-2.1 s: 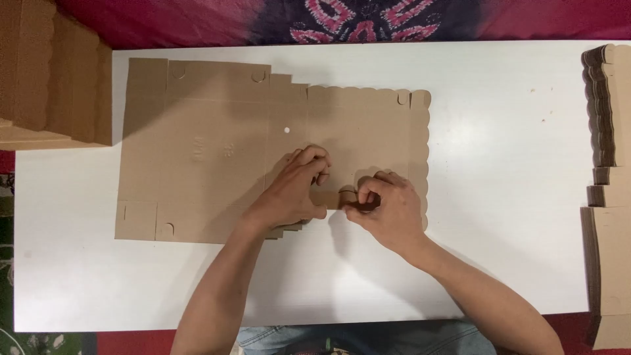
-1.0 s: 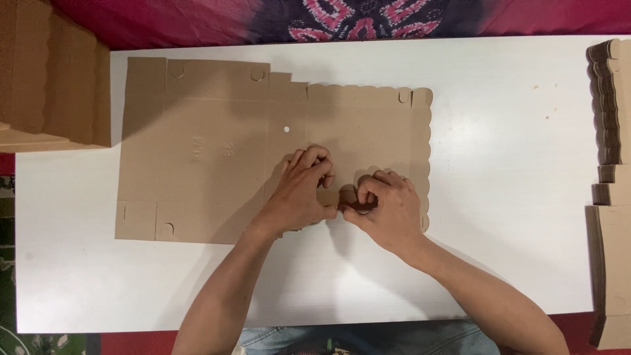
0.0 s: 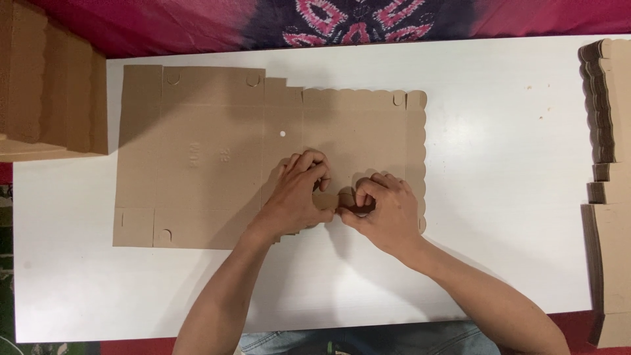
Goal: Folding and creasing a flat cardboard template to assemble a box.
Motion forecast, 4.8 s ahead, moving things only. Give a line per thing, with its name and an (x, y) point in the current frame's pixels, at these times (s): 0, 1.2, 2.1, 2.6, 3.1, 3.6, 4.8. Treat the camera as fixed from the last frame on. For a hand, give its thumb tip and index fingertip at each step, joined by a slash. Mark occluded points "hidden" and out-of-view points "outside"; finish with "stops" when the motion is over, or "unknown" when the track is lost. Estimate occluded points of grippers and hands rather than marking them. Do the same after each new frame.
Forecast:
left hand: (331, 214)/(323, 194) (329, 214)/(321, 194) (307, 214)/(311, 193) (303, 216)/(307, 195) (304, 215)/(307, 193) (307, 218)/(308, 194) (365, 213)/(337, 196)
right hand: (341, 209)/(361, 209) (343, 211)/(361, 210) (370, 209)/(380, 206) (394, 212)/(397, 204) (409, 215)/(400, 202) (408, 214)/(398, 201) (383, 212)/(392, 201)

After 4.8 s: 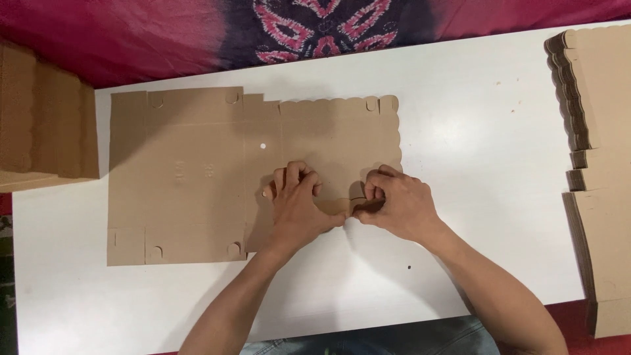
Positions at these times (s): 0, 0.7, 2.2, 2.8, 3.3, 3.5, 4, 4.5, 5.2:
left hand: (346, 217)/(318, 202) (347, 217)/(320, 202) (310, 219)/(301, 203) (288, 223)/(287, 201) (292, 225)/(290, 200) (296, 225)/(292, 200) (317, 220)/(302, 199) (336, 215)/(311, 199) (332, 215)/(319, 211)
right hand: (363, 214)/(371, 203) (366, 215)/(372, 206) (384, 213)/(379, 206) (388, 215)/(381, 206) (375, 214)/(376, 203) (366, 214)/(374, 202) (343, 215)/(364, 202) (338, 215)/(364, 198) (341, 210)/(353, 209)

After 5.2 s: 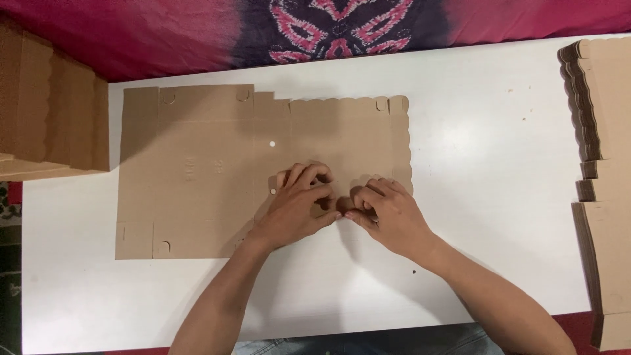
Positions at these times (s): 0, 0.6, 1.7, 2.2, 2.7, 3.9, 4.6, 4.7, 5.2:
left hand: (340, 216)/(326, 212) (340, 215)/(324, 213) (340, 215)/(324, 213) (342, 214)/(325, 218) (338, 218)/(325, 218) (325, 219)/(320, 218) (298, 219)/(321, 209) stops
right hand: (349, 212)/(360, 211) (351, 209)/(361, 210) (349, 213)/(360, 210) (351, 213)/(358, 209) (345, 213)/(355, 211) (356, 214)/(365, 211) (393, 214)/(381, 201) stops

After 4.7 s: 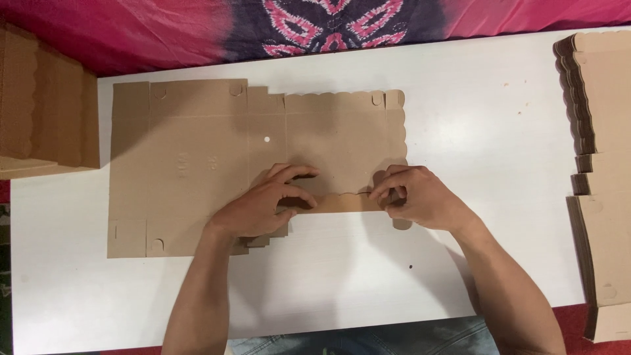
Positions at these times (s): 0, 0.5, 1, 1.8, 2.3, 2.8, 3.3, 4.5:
left hand: (291, 213)/(317, 207) (291, 213)/(316, 202) (301, 216)/(313, 204) (316, 215)/(308, 206) (323, 217)/(307, 209) (316, 217)/(310, 207) (293, 219)/(310, 206) (294, 220)/(312, 201)
right hand: (393, 210)/(378, 198) (394, 210)/(378, 195) (387, 210)/(377, 195) (341, 210)/(356, 207) (326, 210)/(347, 208) (334, 209)/(352, 208) (352, 209)/(366, 205) (395, 213)/(384, 194)

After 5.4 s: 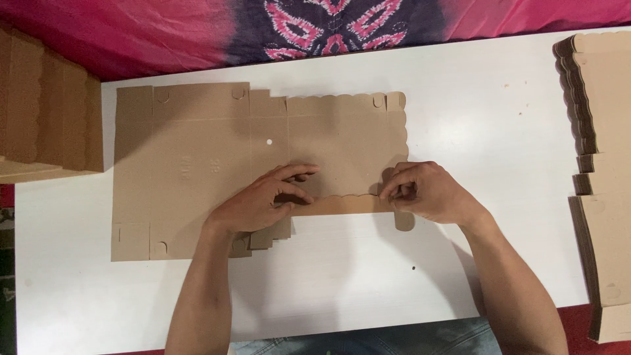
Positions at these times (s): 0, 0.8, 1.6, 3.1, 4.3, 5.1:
left hand: (292, 206)/(315, 198) (288, 212)/(315, 205) (289, 211)/(313, 206) (332, 216)/(314, 213) (344, 214)/(322, 210) (306, 217)/(321, 204)
right hand: (396, 204)/(383, 195) (399, 198)/(387, 192) (393, 204)/(387, 192) (379, 210)/(376, 198) (375, 211)/(382, 202) (396, 209)/(383, 196)

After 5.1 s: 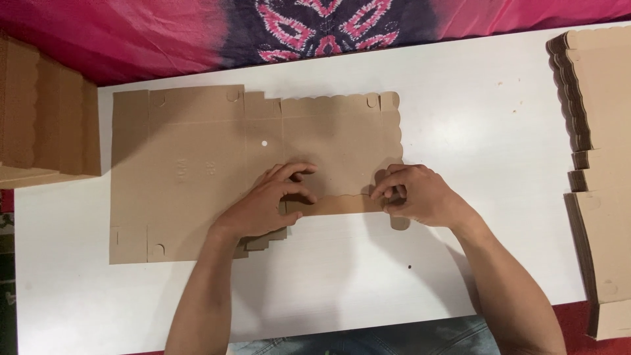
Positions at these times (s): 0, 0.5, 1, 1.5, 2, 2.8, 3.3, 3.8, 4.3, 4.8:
left hand: (301, 217)/(316, 204) (287, 218)/(311, 198) (287, 219)/(311, 198) (291, 219)/(311, 198) (290, 220)/(312, 198) (296, 220)/(308, 200) (311, 220)/(309, 201) stops
right hand: (391, 209)/(378, 195) (394, 209)/(380, 195) (391, 210)/(379, 196) (382, 211)/(376, 194) (389, 212)/(378, 196) (369, 209)/(372, 200) (337, 212)/(355, 208) (324, 213)/(350, 209) (323, 214)/(351, 210) (329, 213)/(351, 209)

